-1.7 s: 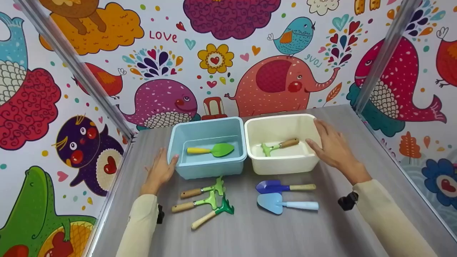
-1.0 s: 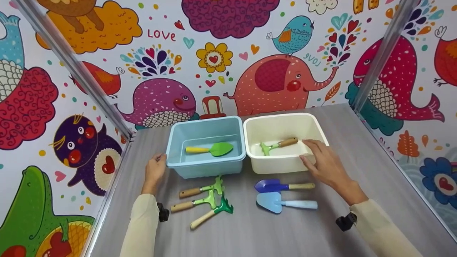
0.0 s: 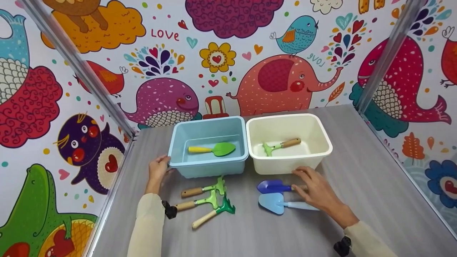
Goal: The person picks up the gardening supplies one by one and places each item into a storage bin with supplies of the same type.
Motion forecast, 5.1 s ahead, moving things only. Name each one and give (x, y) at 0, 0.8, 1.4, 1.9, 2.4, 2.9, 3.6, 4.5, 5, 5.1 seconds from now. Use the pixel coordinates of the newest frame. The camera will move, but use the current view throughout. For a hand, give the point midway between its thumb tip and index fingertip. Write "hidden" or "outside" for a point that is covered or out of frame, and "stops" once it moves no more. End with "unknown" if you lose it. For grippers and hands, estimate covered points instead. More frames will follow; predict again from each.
light blue plastic trowel: (284, 204) (284, 204) (284, 204) (284, 204) (284, 205) (283, 205) (281, 201) (277, 196) (276, 192) (276, 191)
right hand: (293, 182) (290, 202) (292, 207) (292, 210) (292, 211) (291, 211) (289, 208) (284, 203) (280, 201) (280, 201)

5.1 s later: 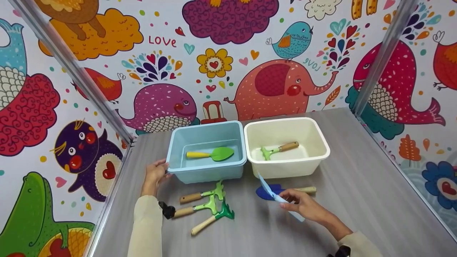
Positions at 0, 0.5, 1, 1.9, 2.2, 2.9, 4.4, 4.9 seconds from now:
light blue plastic trowel: (275, 196) (275, 193) (272, 187) (265, 181) (262, 181) (256, 175) (241, 161) (235, 158)
right hand: (279, 205) (276, 203) (273, 199) (265, 191) (262, 191) (257, 184) (240, 169) (234, 167)

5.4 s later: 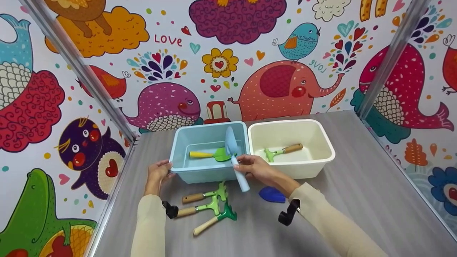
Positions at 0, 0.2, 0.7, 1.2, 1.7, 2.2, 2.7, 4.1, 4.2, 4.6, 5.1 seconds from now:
light blue plastic trowel: (233, 158) (232, 156) (231, 150) (227, 146) (227, 143) (226, 141) (219, 142) (216, 154) (215, 153) (215, 157) (218, 160)
right hand: (233, 167) (232, 165) (230, 158) (228, 155) (227, 150) (226, 147) (220, 149) (218, 157) stops

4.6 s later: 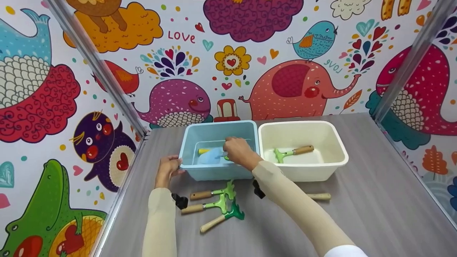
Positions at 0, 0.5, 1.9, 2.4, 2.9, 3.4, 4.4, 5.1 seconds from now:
right hand: (225, 155) (226, 157) (225, 160) (229, 159) (234, 161) (238, 165) (253, 185) (268, 190)

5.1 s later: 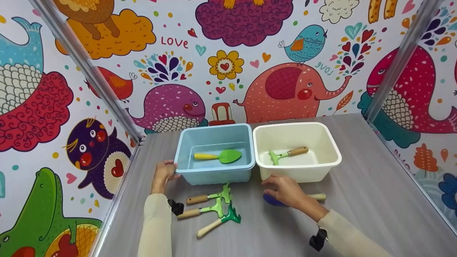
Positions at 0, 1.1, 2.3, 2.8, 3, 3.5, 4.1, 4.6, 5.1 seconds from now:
right hand: (264, 192) (282, 196) (299, 199) (301, 203) (301, 203) (300, 203) stops

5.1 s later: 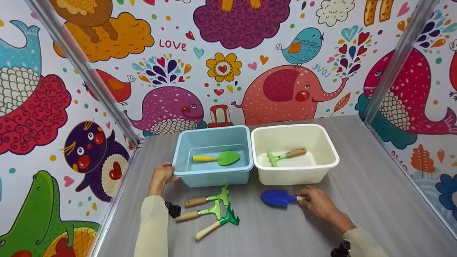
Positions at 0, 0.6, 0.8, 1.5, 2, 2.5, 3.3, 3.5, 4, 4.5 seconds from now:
dark blue trowel with wooden handle: (292, 198) (285, 196) (283, 195) (277, 194) (272, 194) (266, 193) (262, 179) (260, 178) (256, 172) (251, 170)
right hand: (298, 202) (291, 199) (289, 199) (281, 199) (275, 200) (270, 199) (263, 191) (261, 189) (255, 184) (249, 182)

